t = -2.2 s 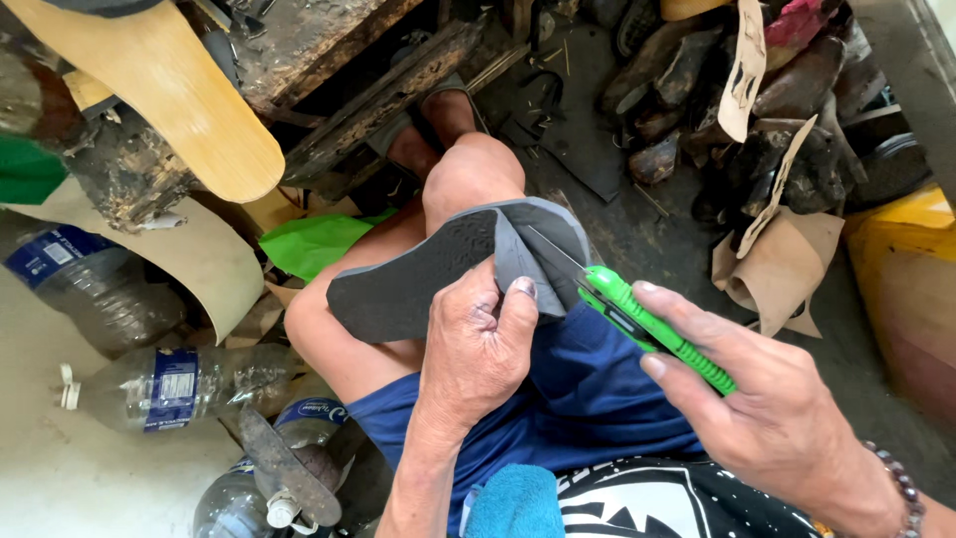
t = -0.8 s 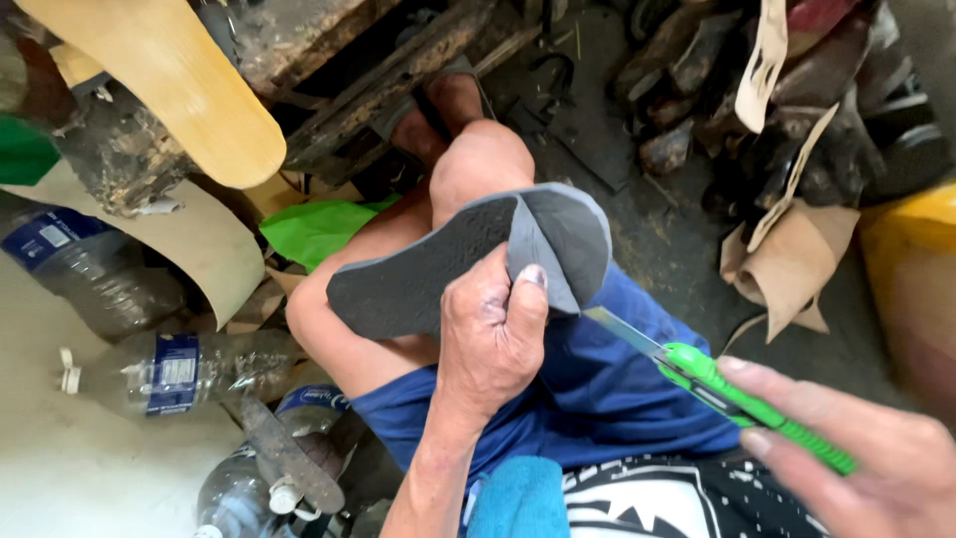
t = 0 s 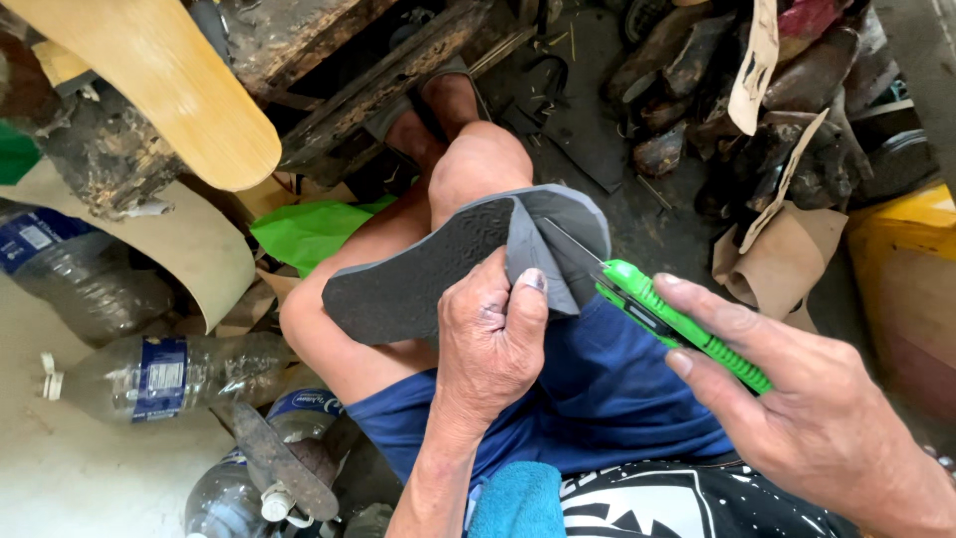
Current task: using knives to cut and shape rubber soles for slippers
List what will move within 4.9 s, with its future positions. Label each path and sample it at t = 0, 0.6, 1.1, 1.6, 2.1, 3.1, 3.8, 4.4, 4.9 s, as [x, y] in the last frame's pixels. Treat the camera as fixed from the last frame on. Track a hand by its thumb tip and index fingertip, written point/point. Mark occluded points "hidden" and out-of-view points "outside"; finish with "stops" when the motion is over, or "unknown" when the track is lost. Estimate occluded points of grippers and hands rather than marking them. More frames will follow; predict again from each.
dark gray rubber sole: [456, 265] [531, 240] [498, 239] [506, 246] [512, 254] [499, 254] stops
green utility knife: [662, 314] [655, 221] [672, 292] [643, 311] [652, 342] [640, 302] [651, 336] [688, 390] [644, 304]
left hand: [530, 274]/[527, 303] [482, 194]/[516, 228] [587, 237]/[553, 259] [526, 261]/[498, 308] [527, 273]/[507, 312] [513, 273]/[514, 307] [522, 283]/[516, 313] [515, 286]/[518, 315] [510, 280]/[513, 308]
right hand: [679, 371]/[673, 281] [700, 270]/[656, 184] [698, 342]/[671, 255] [663, 366]/[653, 282] [672, 405]/[668, 321] [660, 355]/[647, 269] [677, 399]/[665, 314] [721, 448]/[693, 368] [664, 359]/[655, 271]

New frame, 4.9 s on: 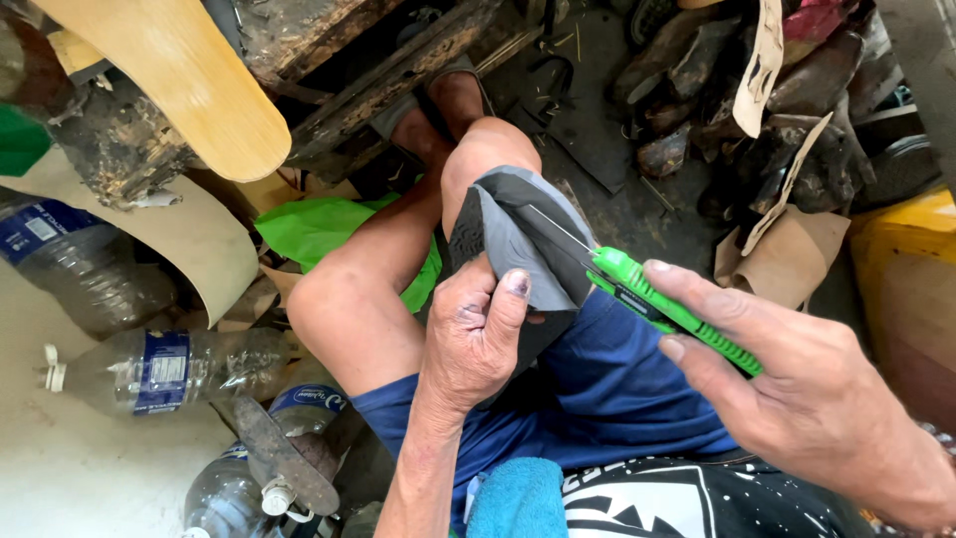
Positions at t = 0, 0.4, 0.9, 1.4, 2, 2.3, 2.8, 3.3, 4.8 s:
dark gray rubber sole: [511, 254] [512, 258] [515, 261] [520, 269] [536, 234] [536, 278] [485, 317] [492, 308] [469, 317]
green utility knife: [651, 299] [658, 316] [682, 362] [741, 357] [764, 266] [753, 243] [597, 306] [718, 362] [619, 349]
left hand: [520, 274]/[520, 303] [525, 280]/[529, 304] [522, 283]/[534, 310] [504, 270]/[516, 303] [567, 264]/[537, 299] [647, 378]/[635, 399] [664, 415]/[593, 391] [583, 368]/[546, 408] [525, 356]/[506, 396]
right hand: [671, 354]/[663, 266] [685, 373]/[664, 288] [708, 424]/[692, 336] [771, 402]/[756, 316] [789, 328]/[796, 230] [739, 323]/[766, 211] [618, 389]/[594, 279] [743, 421]/[738, 325] [649, 393]/[622, 322]

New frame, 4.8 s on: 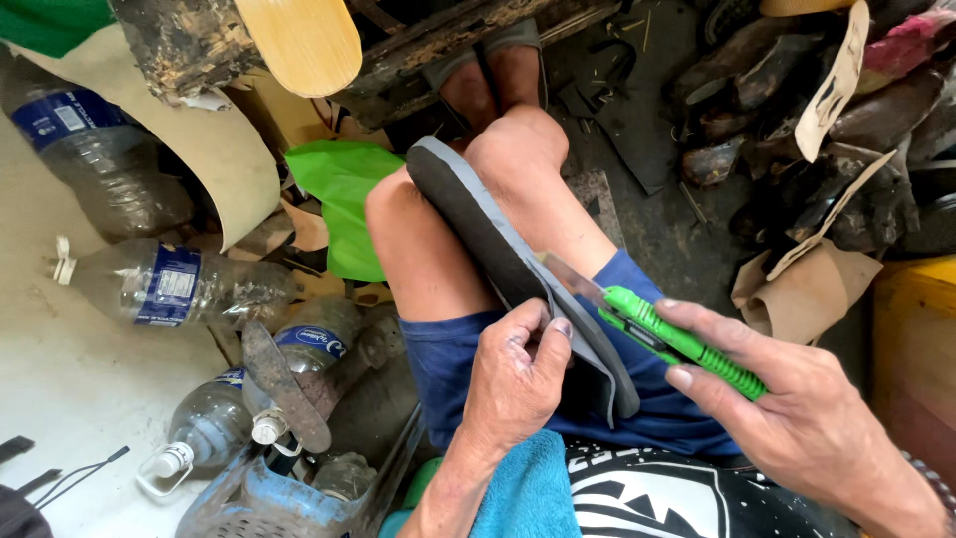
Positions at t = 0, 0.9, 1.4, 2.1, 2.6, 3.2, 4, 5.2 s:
green utility knife: [657, 332] [662, 351] [674, 374] [701, 409] [709, 442] [733, 399] [660, 353] [690, 418]
left hand: [561, 321]/[534, 357] [568, 323]/[543, 360] [569, 324]/[544, 360] [570, 323]/[551, 358] stops
right hand: [681, 380]/[665, 306] [691, 411]/[671, 326] [704, 433]/[680, 347] [732, 463]/[698, 378] [748, 500]/[720, 415] [762, 450]/[752, 370] [683, 409]/[674, 328] [725, 485]/[698, 395]

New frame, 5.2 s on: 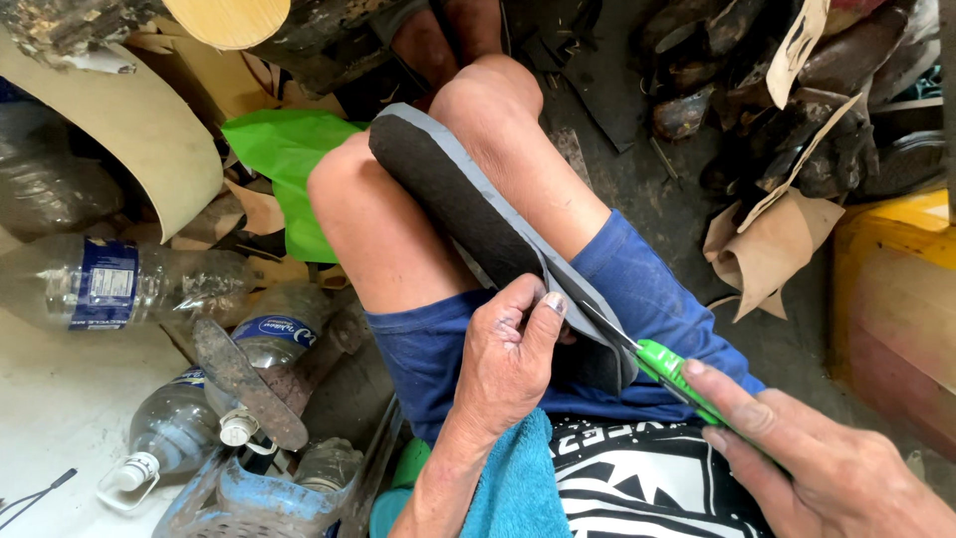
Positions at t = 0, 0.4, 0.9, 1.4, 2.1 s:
dark gray rubber sole: [502, 247] [504, 246] [525, 231] [507, 232] [541, 238]
green utility knife: [684, 386] [692, 409] [757, 382] [725, 380] [779, 382]
left hand: [558, 297]/[544, 335] [555, 296]/[547, 335] [558, 257]/[572, 299] [628, 320]/[589, 343] [616, 299]/[625, 332]
right hand: [721, 449]/[693, 362] [727, 471]/[703, 385] [800, 439]/[768, 343] [765, 434]/[744, 351] [806, 432]/[788, 337]

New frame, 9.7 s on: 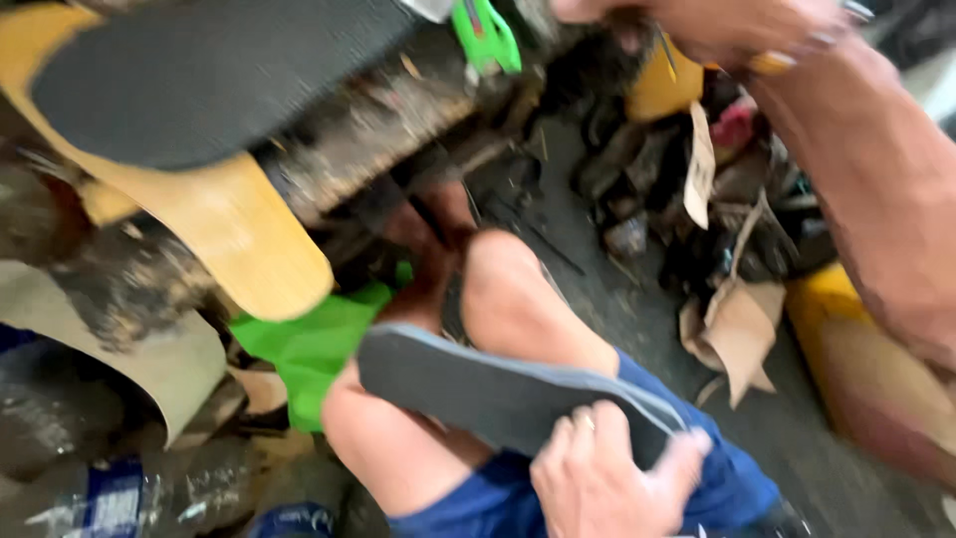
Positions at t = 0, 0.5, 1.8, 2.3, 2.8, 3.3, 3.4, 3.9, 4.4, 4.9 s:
dark gray rubber sole: [515, 400] [547, 432] [549, 431] [544, 424] [527, 415] [547, 433] [552, 435] [568, 435] [542, 422] [558, 422]
large curved knife with brown handle: [548, 110] [753, 425] [700, 456] [735, 507] [671, 434] [694, 439] [701, 440] [751, 508] [697, 443] [750, 509]
left hand: [704, 434]/[622, 445] [641, 479]/[625, 515] [633, 482]/[613, 515] [626, 470]/[604, 503] [614, 476]/[590, 502] [681, 483]/[650, 492] [657, 479]/[640, 504] [657, 466]/[640, 502] [641, 464]/[618, 488] [643, 461]/[626, 488]
right hand: [593, 44]/[643, 48] [825, 509]/[805, 419] [760, 537]/[765, 461] outside/[787, 509] [718, 512]/[736, 449] [769, 520]/[757, 440] [768, 522]/[765, 440] outside/[810, 506] [744, 524]/[755, 453] outside/[794, 496]

